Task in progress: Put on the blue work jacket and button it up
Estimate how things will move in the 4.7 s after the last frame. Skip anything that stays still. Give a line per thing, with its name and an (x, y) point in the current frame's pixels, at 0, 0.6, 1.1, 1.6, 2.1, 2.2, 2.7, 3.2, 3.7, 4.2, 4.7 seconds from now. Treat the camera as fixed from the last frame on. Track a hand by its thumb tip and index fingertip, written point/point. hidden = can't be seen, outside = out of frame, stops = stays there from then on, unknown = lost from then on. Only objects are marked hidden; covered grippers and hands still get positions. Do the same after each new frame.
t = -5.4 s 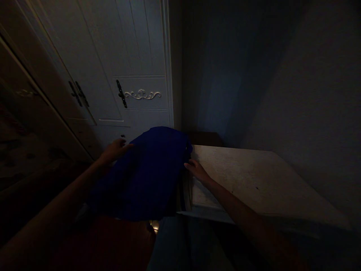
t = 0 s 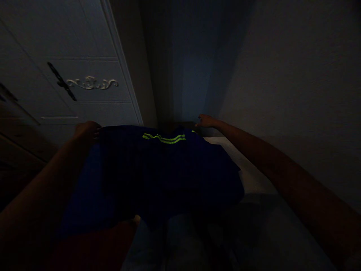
blue work jacket with neon stripes: (163, 172) (165, 170) (162, 172) (164, 173) (163, 178) (161, 179) (162, 188) (162, 191) (161, 189) stops

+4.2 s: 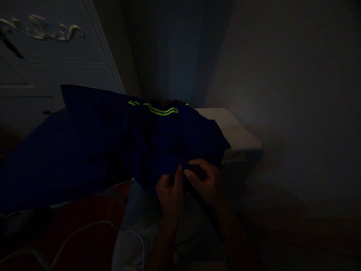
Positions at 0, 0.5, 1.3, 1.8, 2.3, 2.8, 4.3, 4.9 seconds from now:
left hand: (182, 166)/(181, 181) (181, 167)/(181, 182) (182, 168)/(182, 176) (182, 171)/(179, 173) (135, 179)/(143, 183) (180, 171)/(181, 164) (183, 169)/(187, 161) (181, 169)/(185, 165)
right hand: (188, 169)/(186, 167) (189, 165)/(185, 168) (187, 166)/(183, 165) (190, 162)/(186, 160) (217, 152)/(219, 149) (214, 159)/(214, 154) (188, 164)/(183, 163) (184, 165)/(180, 163)

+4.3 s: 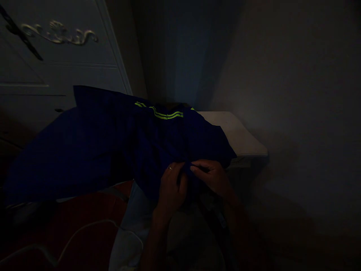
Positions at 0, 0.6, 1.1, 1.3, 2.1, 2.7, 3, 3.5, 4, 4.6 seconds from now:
left hand: (185, 172)/(189, 164) (183, 172)/(188, 168) (182, 171)/(184, 171) (171, 170)/(173, 172) (183, 160)/(180, 150) (181, 154)/(182, 154) (179, 155)/(181, 153) (178, 157)/(182, 152) (174, 157)/(182, 153) (171, 156)/(175, 151)
right hand: (190, 167)/(186, 166) (186, 168)/(182, 165) (186, 170)/(181, 168) (196, 164)/(191, 162) (186, 156)/(182, 148) (183, 154)/(180, 151) (184, 154)/(181, 153) (182, 154)/(178, 155) (182, 153)/(177, 151) (184, 150)/(179, 150)

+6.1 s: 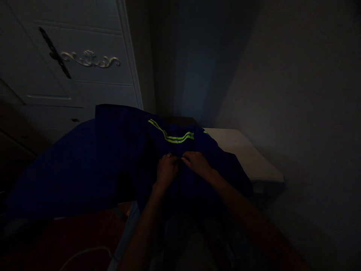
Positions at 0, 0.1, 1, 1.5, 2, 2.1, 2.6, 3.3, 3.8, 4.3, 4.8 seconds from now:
left hand: (178, 161)/(180, 162) (178, 161)/(180, 162) (177, 160)/(181, 160) (184, 150)/(177, 149) (178, 148)/(178, 151) (177, 148)/(178, 151) (178, 147)/(180, 146) (180, 147)/(181, 146) (181, 146)/(184, 146) (182, 145)/(183, 144) (182, 146)/(184, 147)
right hand: (182, 159)/(182, 159) (183, 159)/(183, 161) (186, 154)/(182, 154) (209, 154)/(205, 150) (181, 146)/(183, 146) (181, 146)/(183, 147) (182, 146)/(182, 149) (186, 145)/(184, 147) stops

